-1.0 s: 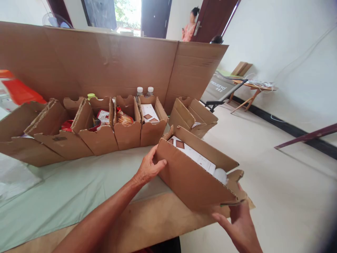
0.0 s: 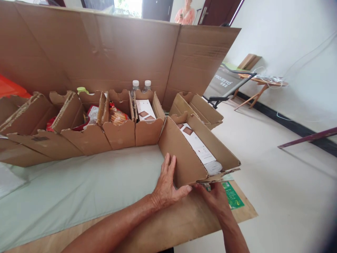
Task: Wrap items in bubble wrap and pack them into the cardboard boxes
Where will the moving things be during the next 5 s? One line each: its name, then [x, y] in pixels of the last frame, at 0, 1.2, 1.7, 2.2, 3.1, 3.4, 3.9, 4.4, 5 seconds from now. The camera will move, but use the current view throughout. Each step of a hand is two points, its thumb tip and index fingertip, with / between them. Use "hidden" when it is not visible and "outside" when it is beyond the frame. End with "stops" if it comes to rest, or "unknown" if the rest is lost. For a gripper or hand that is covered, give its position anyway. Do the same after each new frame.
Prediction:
cardboard box with white carton: [195, 149] [172, 115] stops
cardboard box with white carton: [148, 118] [147, 115] [187, 176] [167, 164] [123, 145] stops
long bubble wrap strip: hidden hidden hidden hidden outside outside outside outside [125, 205]
left hand: [191, 188]/[174, 156] [158, 215]/[166, 199] [126, 204]/[128, 182] [129, 195]/[120, 168] outside outside outside outside [94, 220]/[101, 203]
right hand: [195, 180]/[200, 172] [151, 131]/[149, 119] [215, 208]/[206, 194] [175, 188]/[181, 178] unknown

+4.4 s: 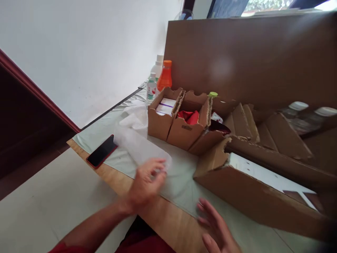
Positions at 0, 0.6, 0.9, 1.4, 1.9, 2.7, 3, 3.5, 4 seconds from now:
cardboard box with white carton: [266, 186] [266, 186] [266, 186] [266, 186] [241, 180] [250, 181] stops
long bubble wrap strip: [142, 149] [233, 250] [240, 250] [235, 237] [236, 240] [236, 239] [242, 245] [212, 252] [175, 224]
left hand: [164, 173]/[166, 172] [196, 231]/[202, 219] [177, 196]/[177, 184] [181, 197]/[180, 180] [203, 186]/[197, 172] [190, 222]/[201, 214] [178, 199]/[176, 190] [162, 186]/[161, 181] [160, 157]/[164, 152]
right hand: [207, 233]/[202, 200] outside outside outside [261, 213]/[261, 205] outside outside outside outside/[184, 245]

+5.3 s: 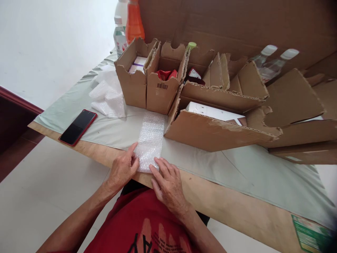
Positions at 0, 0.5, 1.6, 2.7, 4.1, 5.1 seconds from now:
long bubble wrap strip: [150, 144] [149, 149] [149, 156] [158, 175] [183, 109] [183, 109]
left hand: [136, 157]/[137, 142] [138, 170]/[144, 161] [141, 171]/[146, 160] [156, 175]/[161, 169] [163, 148]/[162, 130] [188, 131]/[178, 116]
right hand: [156, 176]/[149, 167] [158, 170]/[152, 167] [159, 172]/[152, 167] [165, 185]/[169, 162] [281, 169]/[266, 156] [242, 146]/[249, 134]

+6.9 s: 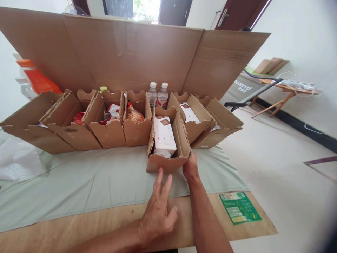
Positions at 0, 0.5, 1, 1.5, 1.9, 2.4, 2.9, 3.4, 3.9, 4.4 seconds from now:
cardboard box with white carton: [167, 141] [166, 120] [160, 111] stops
cardboard box with red and yellow snack bag: [137, 118] [137, 118] [136, 119] [172, 184] [171, 151] [166, 144] stops
short bubble wrap sheet: [20, 160] [20, 160] [20, 160] [20, 160] [20, 160] [20, 160] [20, 163] [105, 198] [118, 193] [119, 194]
left hand: [170, 207]/[171, 175] [173, 168]/[171, 144] [126, 195]/[132, 181] [123, 204]/[116, 177] [143, 176]/[136, 154] [54, 176]/[52, 169] [31, 185]/[37, 184] [97, 222]/[105, 207] [106, 199]/[117, 187] [94, 185]/[98, 174]

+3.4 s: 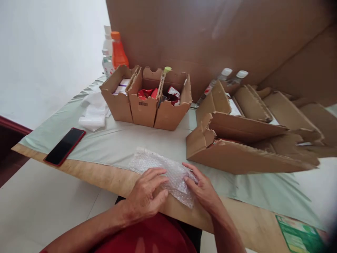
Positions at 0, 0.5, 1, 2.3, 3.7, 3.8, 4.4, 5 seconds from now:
short bubble wrap sheet: [163, 174] [167, 172] [169, 174] [163, 162] [162, 166] [162, 165] [162, 167] [156, 181]
left hand: [163, 190]/[170, 181] [156, 173]/[167, 168] [147, 158]/[150, 151] [157, 184]/[165, 178] [152, 173]/[158, 165] [153, 171]/[158, 164] [153, 168]/[158, 162] [161, 186]/[159, 183]
right hand: [186, 176]/[182, 165] [173, 182]/[169, 168] [198, 175]/[196, 169] [188, 201]/[184, 188] [171, 184]/[168, 174] [169, 182]/[166, 173] [168, 179]/[165, 170] [172, 192]/[164, 188]

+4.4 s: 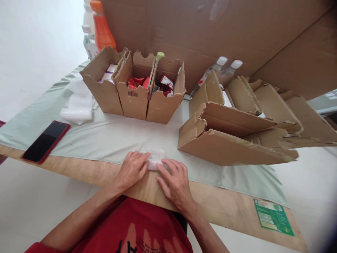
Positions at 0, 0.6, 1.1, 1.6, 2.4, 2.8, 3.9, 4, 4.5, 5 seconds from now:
cardboard box with red and yellow snack bag: [233, 136] [233, 136] [233, 136] [243, 141] [232, 140] [167, 135] [188, 135] [188, 133] [200, 128] [206, 97]
short bubble wrap sheet: [154, 160] [147, 174] [207, 186] [227, 120] [169, 146] [169, 146] [169, 146] [169, 146] [169, 146] hidden
left hand: [145, 161]/[150, 155] [152, 179]/[150, 175] [189, 179]/[189, 159] [202, 147]/[217, 145] [208, 145]/[196, 118] [151, 154]/[144, 143] [175, 201]/[175, 173] [175, 201]/[177, 173] [189, 197]/[197, 170] [201, 145]/[202, 121]
right hand: [160, 171]/[156, 162] [163, 184]/[155, 180] [228, 192]/[215, 186] [228, 125]/[229, 129] [258, 158]/[257, 148] [207, 166]/[211, 147] [211, 136]/[211, 122] [209, 137]/[207, 123] [216, 132]/[207, 120] [210, 147]/[206, 141]

